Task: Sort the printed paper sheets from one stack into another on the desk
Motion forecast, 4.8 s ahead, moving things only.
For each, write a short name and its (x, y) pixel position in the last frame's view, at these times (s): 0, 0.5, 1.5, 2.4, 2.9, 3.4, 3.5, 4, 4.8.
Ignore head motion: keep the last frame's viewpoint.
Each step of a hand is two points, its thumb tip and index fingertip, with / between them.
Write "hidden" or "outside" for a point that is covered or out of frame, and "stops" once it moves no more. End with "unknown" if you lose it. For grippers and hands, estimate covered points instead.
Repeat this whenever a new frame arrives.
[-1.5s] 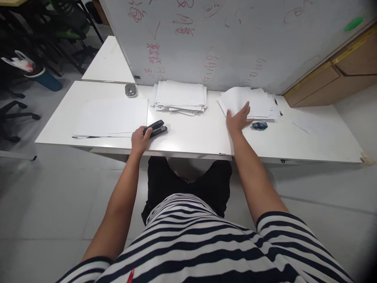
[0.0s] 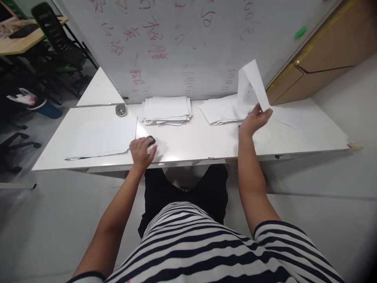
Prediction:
set of white printed sheets: (261, 128) (322, 165) (193, 152) (179, 148) (187, 148) (186, 151) (186, 149) (189, 153) (179, 146)
left hand: (157, 146)/(153, 139) (206, 116)/(212, 115) (185, 150)/(187, 147) (171, 148)/(174, 145) (172, 152)/(175, 139) (170, 157)/(172, 149) (169, 153)/(172, 149) (153, 143)/(153, 140) (137, 136)/(140, 145)

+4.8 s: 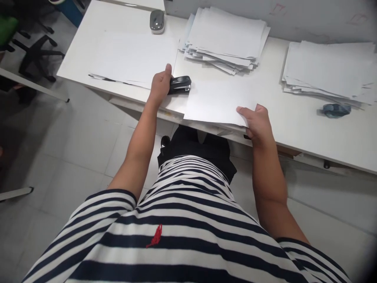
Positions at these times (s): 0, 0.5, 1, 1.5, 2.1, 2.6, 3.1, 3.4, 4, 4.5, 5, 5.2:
set of white printed sheets: (221, 101) (215, 99) (211, 99) (209, 101) (208, 102) (207, 103) (210, 106) (252, 104) (234, 27) (223, 31) stops
set of white printed sheets with a stamp: hidden hidden hidden hidden hidden hidden hidden hidden hidden (347, 56) (355, 53) (348, 53)
left hand: (171, 64)/(170, 83) (176, 66)/(176, 84) (176, 66)/(175, 84) (175, 67)/(176, 85) (178, 72)/(173, 87) (178, 73)/(179, 78) (172, 70)/(174, 86) (178, 75)/(173, 87) stops
right hand: (235, 108)/(239, 104) (227, 105)/(230, 101) (223, 106)/(226, 102) (221, 108)/(223, 104) (221, 108)/(222, 104) (221, 108)/(221, 104) (230, 106)/(229, 104) (278, 111)/(275, 107) (256, 24)/(256, 28) (285, 60)/(310, 43) (309, 78)/(314, 70) (316, 82)/(328, 71)

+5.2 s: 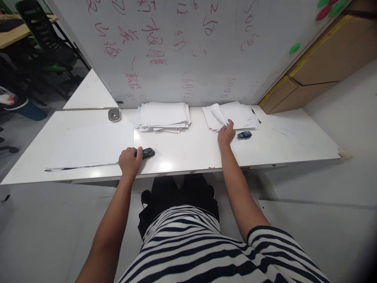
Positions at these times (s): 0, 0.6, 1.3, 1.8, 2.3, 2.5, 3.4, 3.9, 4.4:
set of white printed sheets with a stamp: (229, 115) (231, 115) (231, 114) (230, 113) (229, 114) (230, 114) (229, 114) (178, 157) (187, 161)
left hand: (140, 149)/(138, 157) (140, 148)/(138, 157) (140, 148)/(138, 157) (140, 148)/(138, 157) (141, 148)/(138, 157) (140, 149)/(138, 158) (141, 151)/(140, 155) (164, 161)/(165, 150) (168, 171)/(171, 157)
right hand: (227, 127)/(229, 121) (221, 130)/(223, 121) (218, 124)/(217, 123) (213, 123)/(217, 121) (218, 126)/(216, 120) (220, 124)/(218, 121) (223, 121)/(220, 120) (201, 156)/(194, 148) (210, 162)/(202, 154)

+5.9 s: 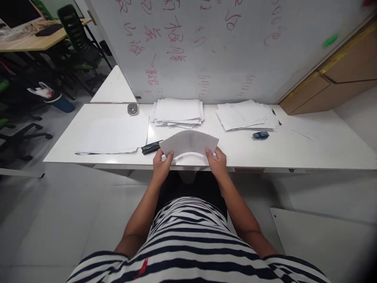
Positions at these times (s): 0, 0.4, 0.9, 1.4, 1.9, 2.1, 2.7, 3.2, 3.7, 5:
black stapler: (152, 148) (152, 148) (157, 147) (158, 150) stops
set of white printed sheets with a stamp: (189, 145) (189, 148) (194, 147) (189, 162) (185, 166) (185, 167) (181, 167) (182, 169) (192, 173) (175, 111)
left hand: (172, 153)/(170, 151) (173, 154)/(172, 152) (159, 144)/(156, 142) (155, 143)/(155, 151) (156, 143)/(154, 152) (155, 143)/(154, 152) (159, 145)/(157, 151) (157, 145)/(157, 150) stops
right hand: (206, 152)/(204, 148) (205, 155)/(203, 155) (209, 157)/(208, 154) (205, 166)/(203, 161) (201, 168)/(199, 164) (201, 169)/(200, 165) (198, 169)/(196, 164) (198, 171)/(197, 166) (211, 175)/(209, 170) (226, 123)/(232, 120)

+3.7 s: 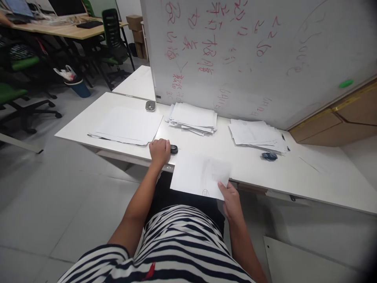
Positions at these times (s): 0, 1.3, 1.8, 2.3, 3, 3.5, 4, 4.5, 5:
set of white printed sheets with a stamp: (201, 175) (194, 115) stops
set of white paper sheets: hidden (257, 131) (258, 129) (259, 131) (257, 131) (228, 140) (209, 141) stops
left hand: (168, 141)/(167, 147) (167, 142)/(166, 147) (168, 141)/(166, 147) (167, 142)/(166, 147) (167, 142)/(165, 147) (175, 147)/(175, 138) (191, 141)/(186, 139) (196, 145)/(194, 138) (196, 143)/(194, 139)
right hand: (219, 182)/(216, 177) (238, 136)/(245, 134) (248, 134)/(244, 134) (246, 136)/(246, 132) (253, 136)/(249, 135) (247, 155)/(240, 149) (230, 151)/(229, 147) (220, 145)/(218, 145) (221, 144)/(225, 138)

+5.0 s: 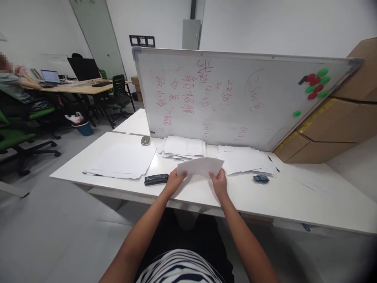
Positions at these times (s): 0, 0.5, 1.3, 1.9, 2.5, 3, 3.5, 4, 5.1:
black stapler: (156, 180) (156, 180) (159, 178) (160, 180) (160, 183) (155, 182) (163, 185) (164, 184) (165, 182)
set of white paper sheets: (200, 167) (198, 166) (198, 202) (184, 203) (185, 204) (184, 205) (195, 206) (216, 193) (185, 146)
left hand: (187, 172)/(186, 169) (187, 173)/(186, 170) (162, 178)/(159, 173) (162, 181)/(161, 177) (169, 162)/(169, 163) (178, 170)/(175, 168) (161, 171)/(163, 174) (161, 174)/(162, 179) (170, 186)/(163, 180)
right hand: (211, 172)/(215, 166) (213, 171)/(216, 165) (213, 211)/(212, 205) (200, 207)/(198, 201) (201, 206)/(200, 201) (200, 207)/(198, 201) (216, 207)/(214, 207) (234, 205)/(232, 207) (211, 159)/(218, 151)

